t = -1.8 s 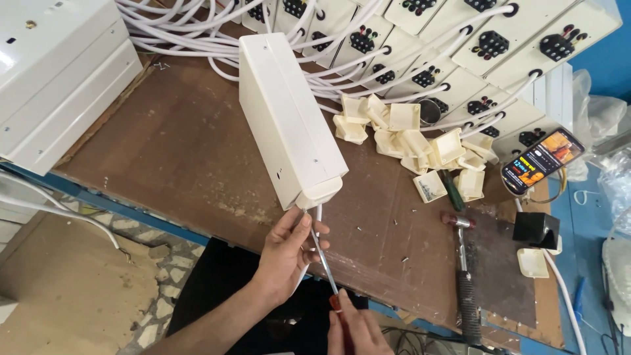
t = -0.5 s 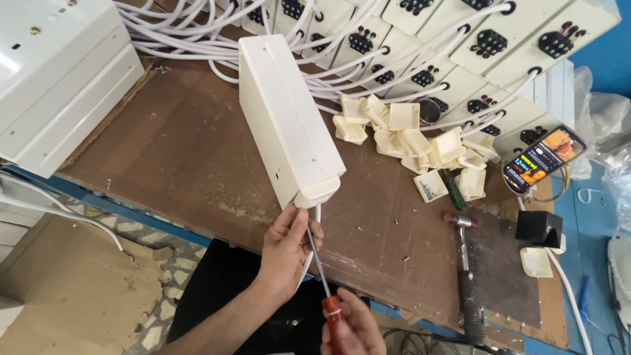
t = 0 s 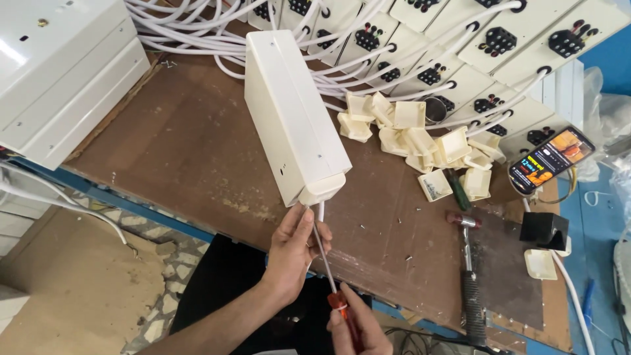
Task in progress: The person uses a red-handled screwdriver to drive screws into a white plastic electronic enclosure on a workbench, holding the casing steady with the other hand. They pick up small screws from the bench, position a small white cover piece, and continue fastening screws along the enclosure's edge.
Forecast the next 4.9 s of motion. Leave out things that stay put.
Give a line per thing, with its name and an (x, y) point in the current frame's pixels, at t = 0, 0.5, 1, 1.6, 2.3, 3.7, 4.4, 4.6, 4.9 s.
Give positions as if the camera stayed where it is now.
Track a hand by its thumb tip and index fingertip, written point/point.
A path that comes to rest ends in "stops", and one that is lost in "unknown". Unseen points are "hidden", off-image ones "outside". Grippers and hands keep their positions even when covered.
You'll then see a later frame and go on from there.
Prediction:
red-handled screwdriver: (332, 284) (333, 282) (339, 284) (338, 280) (333, 281) (322, 287) (338, 293) (338, 300) (337, 302)
left hand: (308, 213)/(320, 205) (308, 215)/(313, 197) (311, 220)/(318, 210) (316, 223)/(319, 204) (309, 220)/(316, 205) (303, 215)/(313, 204) (304, 227)/(317, 215) (298, 220)/(312, 215) (298, 217)/(306, 221)
right hand: (335, 312)/(343, 289) (340, 316)/(349, 290) (360, 312)/(345, 292) (343, 304)/(354, 284) (339, 309)/(349, 285) (339, 321)/(331, 297) (341, 327)/(356, 305) (345, 333)/(359, 311) (356, 337)/(352, 313)

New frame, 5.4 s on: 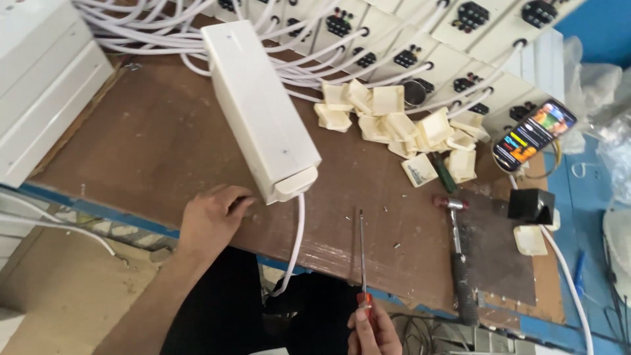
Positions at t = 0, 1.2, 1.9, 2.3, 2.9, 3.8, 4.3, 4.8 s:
red-handled screwdriver: (364, 284) (417, 295) (364, 282) (342, 285) (321, 296) (322, 296) (319, 296) (329, 284)
small metal screw: (396, 246) hidden (316, 245) (283, 238) (263, 229) (268, 235) (278, 225) (289, 205)
left hand: (252, 200)/(249, 195) (394, 252)/(393, 244) (309, 249)/(321, 243) (273, 240)/(279, 232) (248, 225)/(256, 225) (258, 225)/(261, 231) (269, 228)/(274, 220) (284, 213)/(292, 192)
right hand: (361, 315)/(363, 298) (413, 320)/(407, 311) (365, 314)/(365, 298) (351, 316)/(357, 295) (334, 320)/(341, 301) (339, 328)/(344, 297) (337, 322)/(332, 308) (346, 316)/(343, 300)

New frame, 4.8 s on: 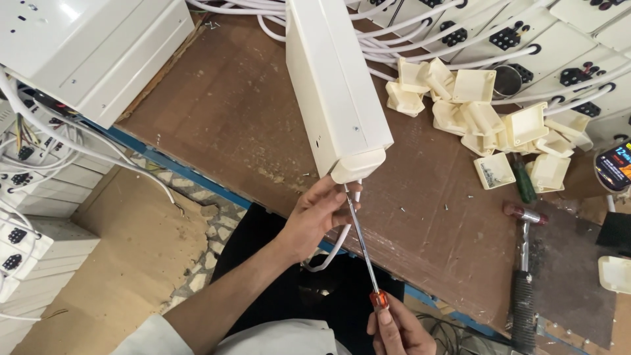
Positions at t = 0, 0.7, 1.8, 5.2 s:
cream plastic cover piece: (359, 166) (362, 166) (364, 162) (364, 148)
left hand: (340, 195)/(352, 174) (343, 194)/(358, 183) (344, 196)/(359, 180) (346, 175)/(356, 188)

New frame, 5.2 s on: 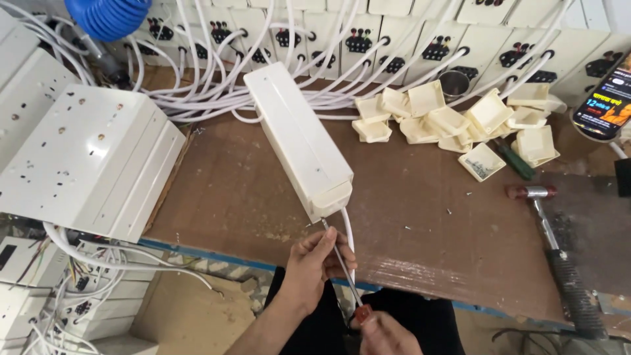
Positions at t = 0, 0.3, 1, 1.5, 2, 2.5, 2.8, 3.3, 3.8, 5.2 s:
red-handled screwdriver: hidden (355, 292) (355, 299) (364, 296) (357, 296) (360, 293) (358, 294) (359, 297) (376, 297) (371, 317)
small metal screw: (309, 226) (309, 226) (309, 226) (309, 226) (309, 226) (309, 226) (309, 226) (309, 226) (309, 226) (321, 247)
left hand: (330, 229)/(344, 239) (332, 231)/(344, 244) (333, 234)/(347, 250) (287, 79)/(277, 81) (297, 78)/(290, 73) (294, 79)/(287, 75) (293, 79)/(286, 74) (293, 78)/(286, 76) (254, 99)/(250, 98) (311, 243)/(316, 248)

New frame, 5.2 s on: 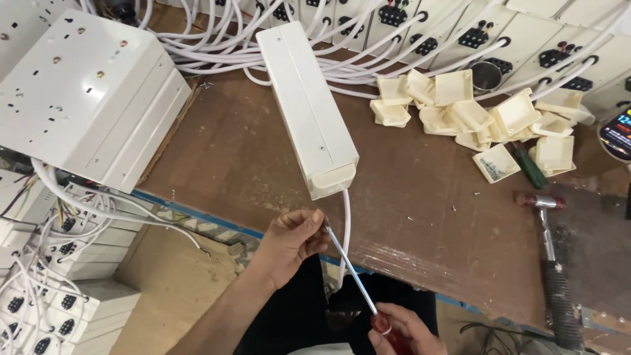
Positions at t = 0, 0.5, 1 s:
red-handled screwdriver: (366, 296) (370, 293) (385, 260)
small metal screw: (324, 221) (333, 225) (353, 181)
right hand: (376, 326)/(385, 305) (377, 320)/(389, 300) (386, 289)/(399, 268)

